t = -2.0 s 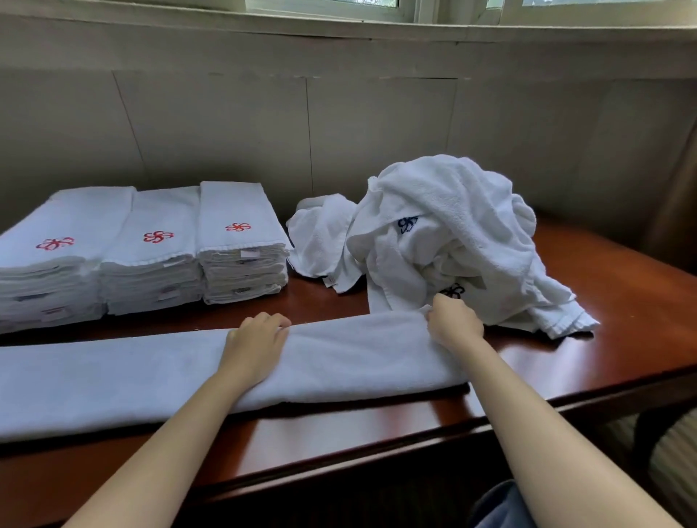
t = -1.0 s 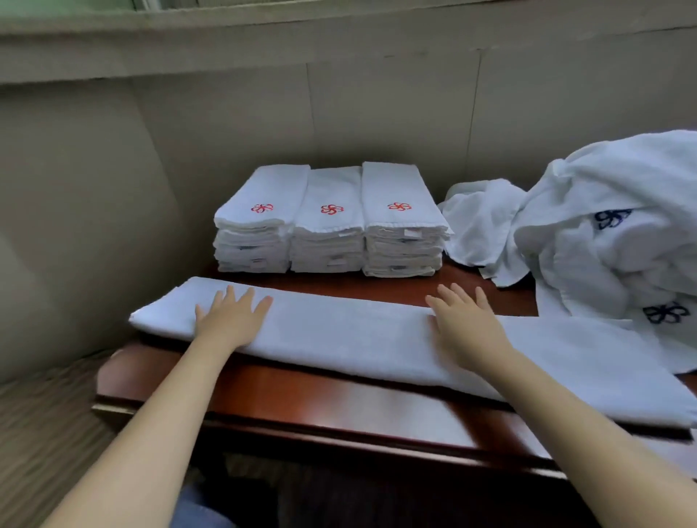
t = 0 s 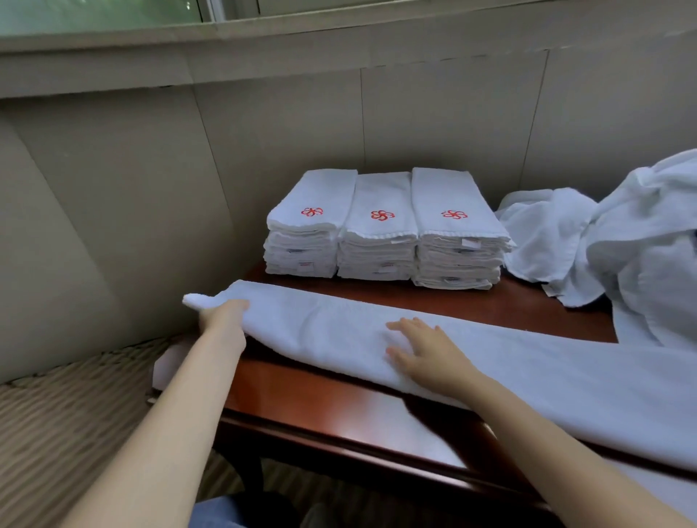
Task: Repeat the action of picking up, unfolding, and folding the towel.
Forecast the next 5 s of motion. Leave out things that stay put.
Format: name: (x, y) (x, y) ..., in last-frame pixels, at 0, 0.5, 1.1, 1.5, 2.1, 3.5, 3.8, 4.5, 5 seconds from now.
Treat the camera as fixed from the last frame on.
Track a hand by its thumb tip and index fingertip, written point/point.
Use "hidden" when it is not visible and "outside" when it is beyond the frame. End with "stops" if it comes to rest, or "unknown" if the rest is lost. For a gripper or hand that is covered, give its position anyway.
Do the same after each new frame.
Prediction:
white towel with red flower logo: (468, 361) (435, 360) (557, 377) (571, 382) (553, 379) (501, 402) (486, 376) (378, 181) (385, 204)
left hand: (247, 301)/(230, 305) (428, 316)/(435, 304) (459, 332)/(419, 305) (472, 339)/(418, 304) (455, 339)/(432, 324) (445, 348)/(438, 304) (433, 327)/(438, 267) (360, 159)/(359, 170) (366, 204)/(355, 183)
right hand: (387, 342)/(383, 321) (476, 324)/(467, 325) outside outside outside (521, 357)/(493, 328) (514, 344)/(495, 285) (407, 156)/(402, 147) (405, 191)/(399, 173)

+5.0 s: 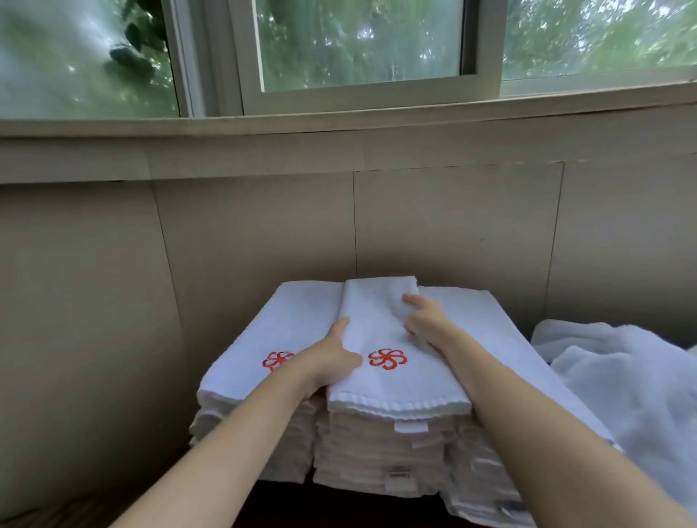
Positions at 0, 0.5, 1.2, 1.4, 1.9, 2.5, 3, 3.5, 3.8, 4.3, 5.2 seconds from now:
left hand: (361, 350)/(346, 313) (389, 381)/(369, 349) outside outside outside unknown
right hand: (413, 320)/(403, 294) (404, 363)/(407, 354) outside outside outside outside unknown

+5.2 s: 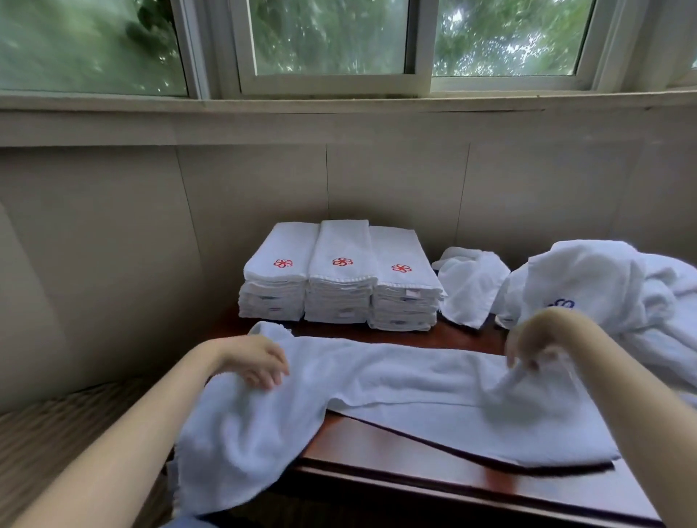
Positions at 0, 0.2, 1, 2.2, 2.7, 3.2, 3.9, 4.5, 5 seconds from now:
white towel with red flower logo: (376, 386) (366, 389) (363, 391) (372, 436) (387, 396) (404, 394) (379, 391) (370, 408) (370, 420)
left hand: (283, 374)/(283, 379) (245, 337)/(240, 338) (217, 337)/(223, 329) (277, 304)/(279, 315) (248, 229)/(256, 231) (206, 218)/(150, 192) (313, 330)/(289, 316) (324, 343)/(306, 325) (281, 334)/(281, 323)
right hand: (531, 367)/(517, 362) (439, 354)/(427, 343) (438, 378)/(435, 390) (441, 425)/(440, 425) (505, 351)/(488, 346) (588, 263)/(577, 269) (433, 361)/(435, 347) (435, 366)/(437, 352) (459, 358)/(455, 360)

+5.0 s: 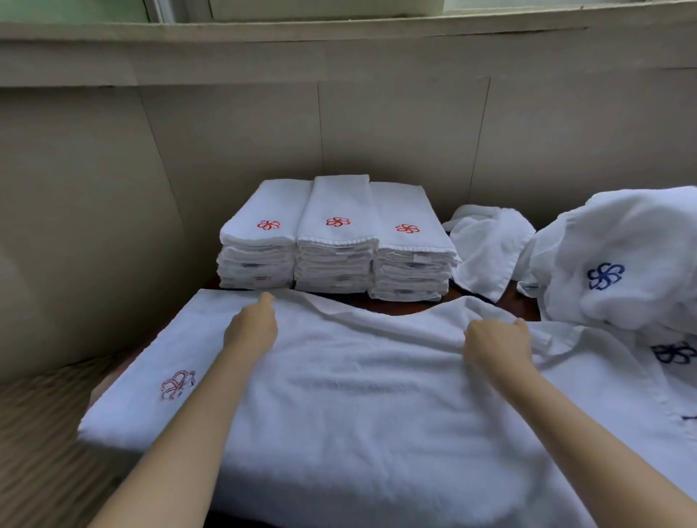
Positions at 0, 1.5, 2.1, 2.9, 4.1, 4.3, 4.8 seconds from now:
white towel with red flower logo: (370, 408) (366, 392) (368, 412) (381, 418) (399, 409) (393, 412) (391, 415)
left hand: (266, 308)/(266, 295) (255, 314)/(247, 309) (176, 351)/(166, 335) (309, 337)/(300, 290) (495, 374)/(483, 337) (480, 372)/(450, 324) (422, 358)/(392, 321)
right hand: (477, 333)/(471, 336) (509, 330)/(508, 320) (461, 397)/(455, 387) (560, 373)/(546, 348) (611, 358)/(623, 384) (580, 350)/(593, 372) (642, 348)/(661, 339)

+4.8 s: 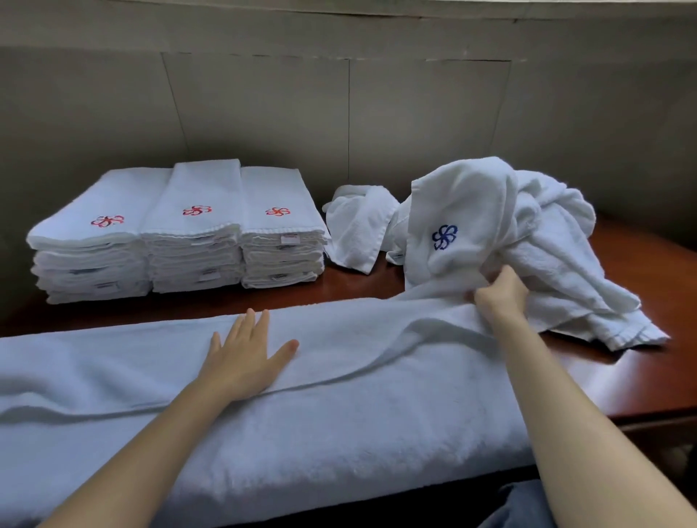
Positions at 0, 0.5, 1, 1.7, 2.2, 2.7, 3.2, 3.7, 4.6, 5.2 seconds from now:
white towel with red flower logo: (267, 403) (279, 397) (265, 397) (250, 397) (254, 386) (247, 380) (266, 352) (242, 319) (236, 336) (256, 353)
left hand: (293, 339)/(264, 307) (280, 345)/(260, 315) (87, 351)/(64, 337) outside (126, 338)/(100, 324) (181, 422)/(192, 373) outside (1, 316)/outside (264, 322)/(256, 297) (255, 335)/(248, 308)
right hand: (474, 293)/(486, 282) (369, 313)/(378, 302) (215, 346)/(225, 324) (165, 351)/(173, 325) (270, 324)/(278, 299) (223, 407)/(228, 395) (245, 376)/(251, 381) (269, 285)/(279, 292) (381, 336)/(377, 328) (470, 316)/(472, 317)

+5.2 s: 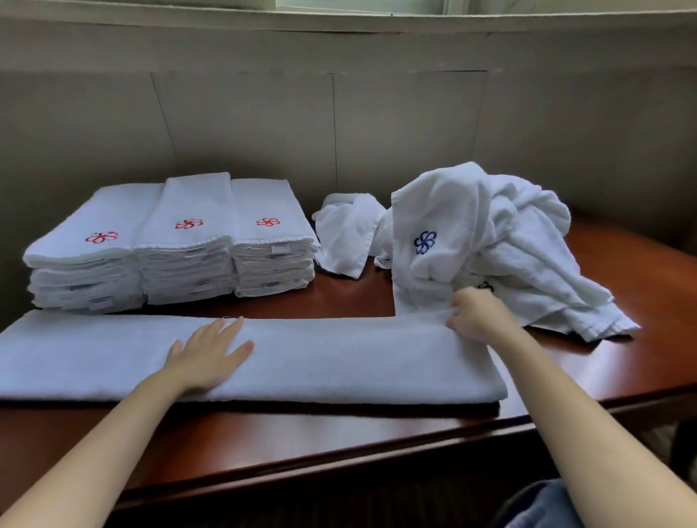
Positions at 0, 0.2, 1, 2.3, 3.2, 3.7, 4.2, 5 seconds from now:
white towel with red flower logo: (251, 359) (249, 360) (292, 361) (306, 348) (354, 354) (341, 355) (334, 372) (276, 386)
left hand: (249, 342)/(241, 317) (252, 340)/(241, 316) (28, 363)/outside (223, 309)/(235, 301) (258, 323)/(253, 338) (258, 366)/(253, 341) (248, 343)/(198, 312) (222, 336)/(226, 288)
right hand: (454, 314)/(456, 316) (463, 320)/(457, 320) (201, 366)/(207, 334) (362, 304)/(354, 300) (464, 323)/(463, 329) (377, 320)/(378, 291) (318, 320)/(340, 318) (303, 332)/(284, 287)

